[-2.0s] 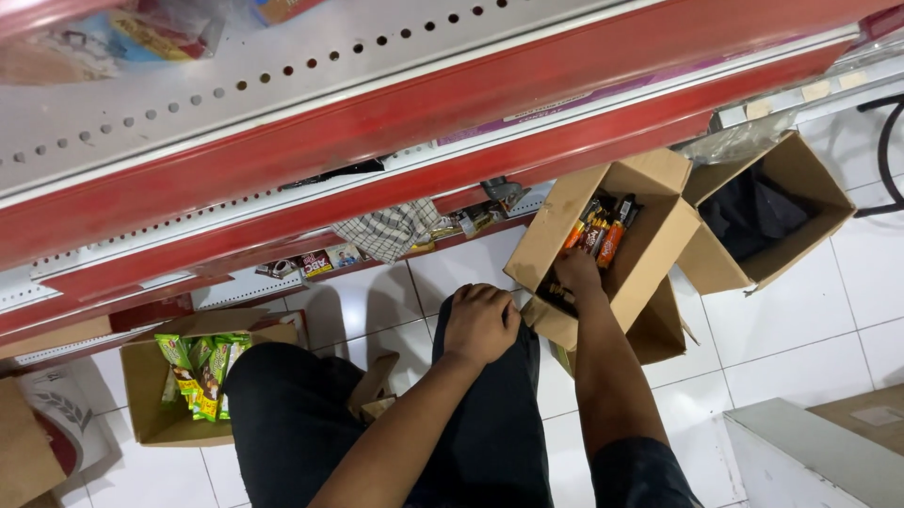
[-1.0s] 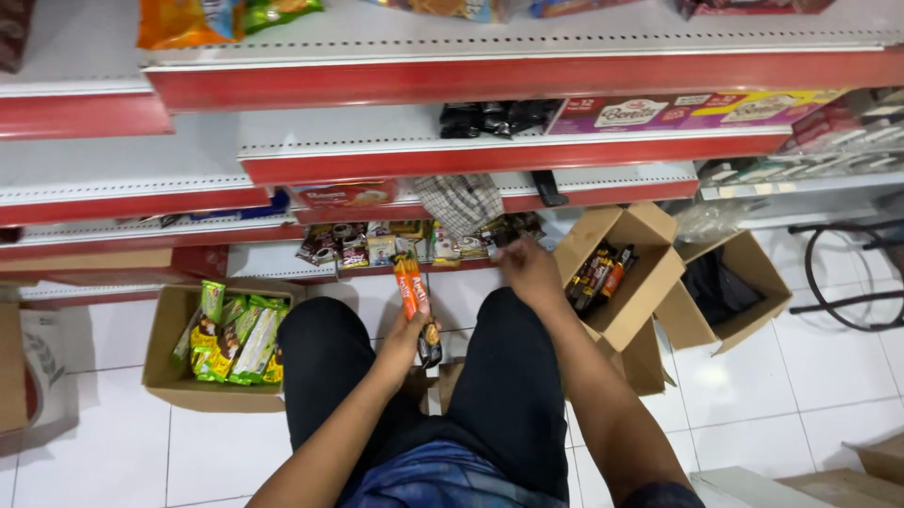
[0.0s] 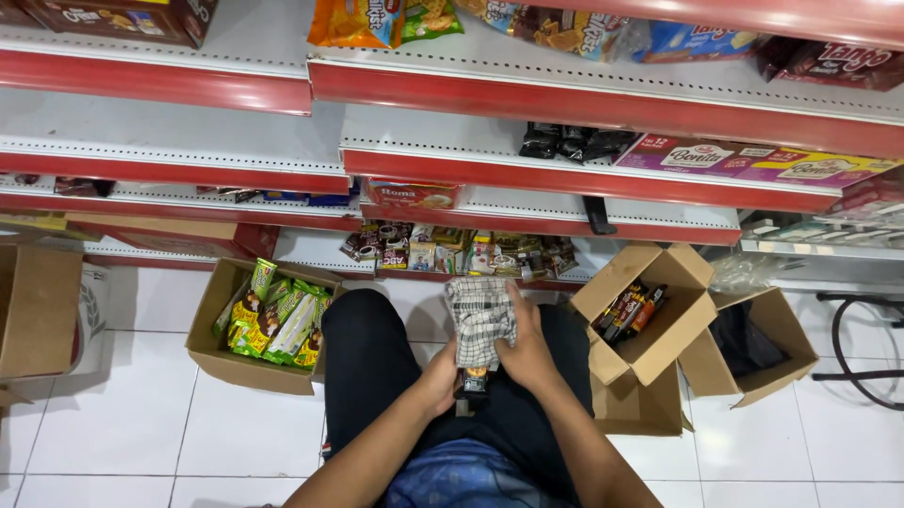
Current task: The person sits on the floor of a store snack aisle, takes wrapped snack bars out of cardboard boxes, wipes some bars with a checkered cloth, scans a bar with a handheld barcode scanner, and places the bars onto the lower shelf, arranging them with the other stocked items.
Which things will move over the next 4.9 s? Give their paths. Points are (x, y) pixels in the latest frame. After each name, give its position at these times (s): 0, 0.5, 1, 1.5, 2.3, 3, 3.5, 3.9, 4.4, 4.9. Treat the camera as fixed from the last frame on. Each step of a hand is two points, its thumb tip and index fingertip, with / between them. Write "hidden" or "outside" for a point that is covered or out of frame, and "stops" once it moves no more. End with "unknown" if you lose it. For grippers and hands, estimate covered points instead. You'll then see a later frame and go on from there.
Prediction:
orange and black Apetito snack pack: (475, 373) (480, 336) (471, 304) (494, 383) (437, 315) (440, 320) (439, 310) (428, 303) (442, 304) (445, 304)
checkered cloth: (480, 319) (486, 326) (484, 384) (510, 326) (523, 240) (524, 191) stops
black handheld barcode scanner: (597, 214) (597, 214) (597, 214) (597, 214) (597, 214) (592, 207) (566, 289) (514, 370) (518, 355) (508, 369)
left hand: (460, 328)/(489, 333) (431, 315)/(491, 318) (479, 290)/(471, 268) (486, 311)/(504, 307) (406, 281)/(429, 279) (422, 276)/(431, 260) (419, 265)/(439, 254) (387, 251)/(445, 262) (419, 253)/(452, 262) (420, 253)/(455, 266)
right hand: (497, 341)/(510, 286) (481, 336)/(488, 300) (479, 390)/(477, 361) (507, 324)/(514, 285) (526, 244)/(548, 234) (588, 213)/(595, 203) (558, 327)/(557, 312) (530, 397)/(521, 367) (534, 379)/(524, 345) (523, 384)/(514, 361)

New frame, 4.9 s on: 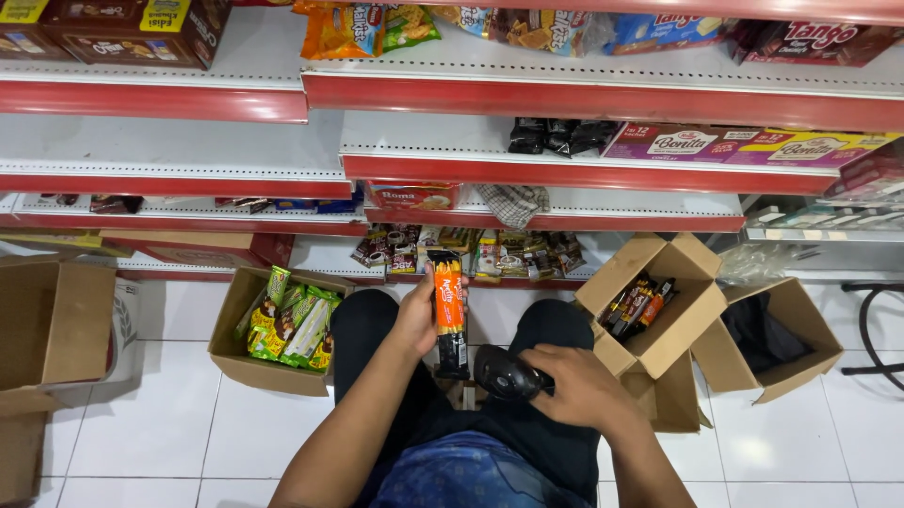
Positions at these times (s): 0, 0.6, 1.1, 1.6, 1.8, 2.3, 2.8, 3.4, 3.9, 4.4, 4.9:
orange and black Apetito snack pack: (451, 313) (461, 322) (464, 327) (477, 290) (495, 289) (518, 238) (529, 146) hidden hidden hidden hidden
black handheld barcode scanner: (510, 375) (586, 205) (584, 199) (599, 201) stops
left hand: (424, 264)/(459, 275) (437, 288)/(450, 286) (448, 292)/(426, 287) (475, 258)/(432, 243) (464, 252)/(437, 230) (507, 263)/(486, 237) (529, 188)/(528, 178) (545, 85)/(535, 74) (557, 79)/(539, 72) (550, 79)/(539, 66) (548, 104)/(539, 102)
right hand: (529, 391)/(520, 368) (587, 228)/(602, 193) (575, 209)/(606, 186) (500, 335)/(502, 313) (522, 334)/(518, 314) (535, 289)/(528, 276) (561, 240)/(552, 233) (568, 254)/(556, 252) (565, 256)/(553, 257) (584, 115)/(583, 131) (589, 111)/(587, 111)

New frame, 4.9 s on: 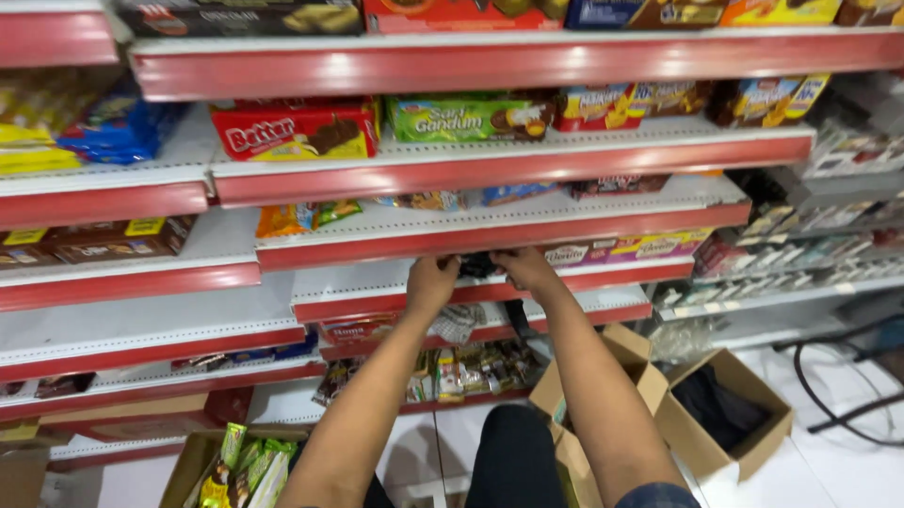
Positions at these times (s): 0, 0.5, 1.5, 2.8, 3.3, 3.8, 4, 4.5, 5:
orange and black Apetito snack pack: (608, 405) (608, 405) (604, 411) (384, 467) (392, 450) (413, 450) (425, 460) (447, 479) (433, 440)
checkered cloth: (458, 323) (458, 323) (458, 323) (458, 323) (467, 326) (461, 432) (469, 454) (488, 416) (450, 502)
left hand: (457, 257)/(452, 256) (474, 282)/(465, 295) (554, 440)/(547, 432) (381, 452)/(390, 451) (386, 435)/(397, 434) (428, 441)/(424, 433) (449, 457)/(432, 440) (422, 439)/(457, 449) (412, 417)/(439, 420)
right hand: (493, 256)/(493, 255) (592, 426)/(584, 423) (583, 421)/(609, 427) (476, 374)/(482, 358) (483, 341)/(482, 332) (499, 425)/(481, 413) (511, 434)/(475, 446) (497, 440)/(498, 402) outside/(445, 492)

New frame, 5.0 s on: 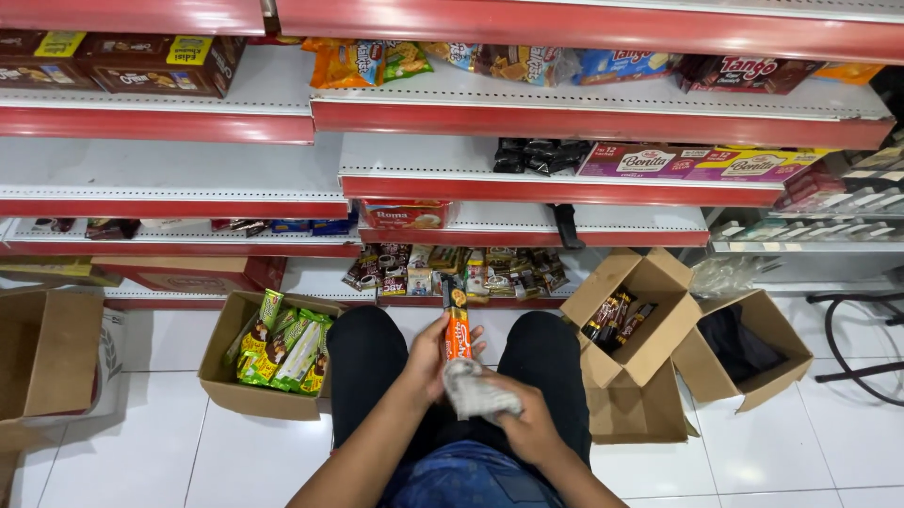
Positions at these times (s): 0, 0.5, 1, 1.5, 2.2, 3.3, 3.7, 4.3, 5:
orange and black Apetito snack pack: (458, 333) (487, 366) (459, 349) (437, 357) (421, 362) (425, 257) (452, 299) (448, 355) (451, 366)
checkered cloth: (477, 392) (495, 302) (470, 402) (515, 225) (502, 220) stops
black handheld barcode scanner: (566, 226) (566, 226) (566, 226) (566, 226) (562, 235) (583, 310) (560, 304) (493, 336) (576, 228)
left hand: (440, 308)/(465, 315) (476, 340)/(484, 341) (447, 345)/(448, 335) (424, 341)/(434, 332) (412, 340)/(423, 332) (455, 241)/(418, 266) (433, 262)/(452, 279) (445, 304)/(461, 330) (455, 325)/(454, 316)
right hand: (490, 415)/(469, 381) (518, 326)/(511, 290) (499, 402)/(477, 391) (514, 236)/(526, 221) (557, 246)/(571, 238) (568, 338)/(575, 326) (552, 324)/(555, 321) (509, 366)/(508, 336) (575, 242)/(588, 223)

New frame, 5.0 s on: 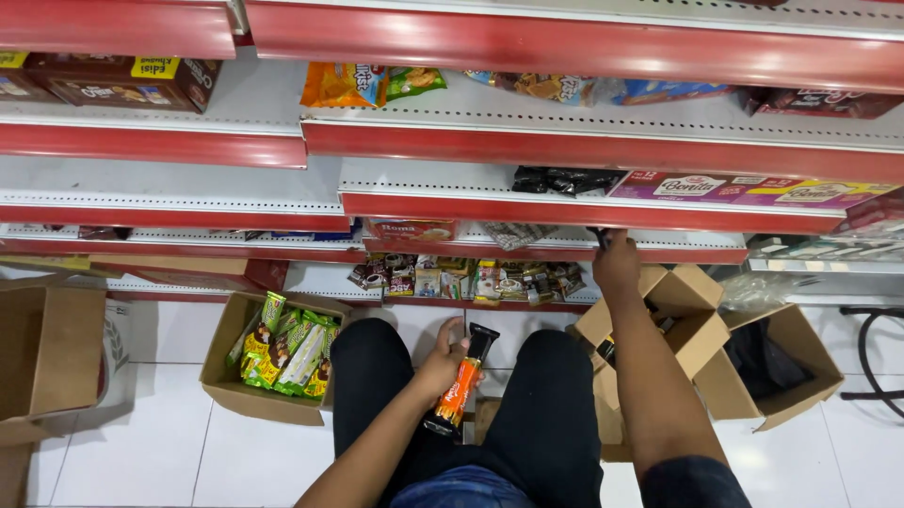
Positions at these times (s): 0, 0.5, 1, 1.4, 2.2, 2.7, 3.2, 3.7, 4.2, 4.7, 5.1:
orange and black Apetito snack pack: (460, 381) (461, 400) (488, 354) (528, 334) (514, 160) hidden hidden hidden hidden hidden hidden
black handheld barcode scanner: (603, 237) (612, 244) (624, 253) stops
left hand: (467, 339)/(466, 327) (462, 385)/(479, 354) (480, 373)/(492, 368) (507, 393)/(507, 381) (516, 189)/(516, 188) (529, 111)/(515, 93) (532, 129)/(520, 110) (522, 138)/(512, 133) (578, 327)/(577, 313) (582, 386)/(577, 374) (579, 384)/(571, 379)
right hand: (600, 250)/(615, 229) (589, 246)/(597, 228) (497, 388)/(494, 351) (527, 375)/(525, 344) (534, 349)/(558, 327) (532, 363)/(555, 337) (535, 377)/(556, 351) (535, 382)/(557, 356) (582, 370)/(592, 363) (590, 406)/(607, 397) (596, 364)/(594, 363)

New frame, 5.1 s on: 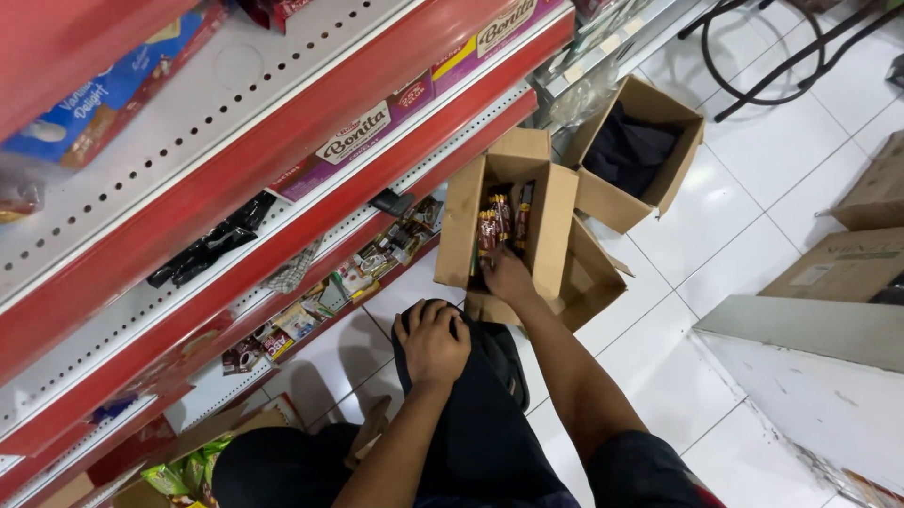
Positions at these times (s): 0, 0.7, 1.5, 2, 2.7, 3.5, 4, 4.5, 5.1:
brown and black Apetito snack pack: (489, 237) (501, 237) (328, 383) (338, 445) (363, 429) (348, 411) (325, 448) (407, 432) (352, 411)
checkered cloth: (291, 271) (291, 271) (291, 271) (302, 226) (369, 416) outside (396, 464) (334, 486) outside
left hand: (457, 320)/(453, 316) (459, 320)/(456, 318) (332, 363)/(338, 342) (326, 442)/(352, 413) (359, 421)/(365, 401) (327, 421)/(356, 395) (295, 426)/(329, 404) (323, 404)/(369, 371) (348, 412)/(366, 396)
right hand: (483, 265)/(484, 262) (496, 267)/(494, 256) (365, 428)/(340, 395) (325, 235)/(325, 223) (418, 346)/(385, 354) (362, 498)/(316, 478) (419, 391)/(406, 382) (384, 452)/(356, 432) outside

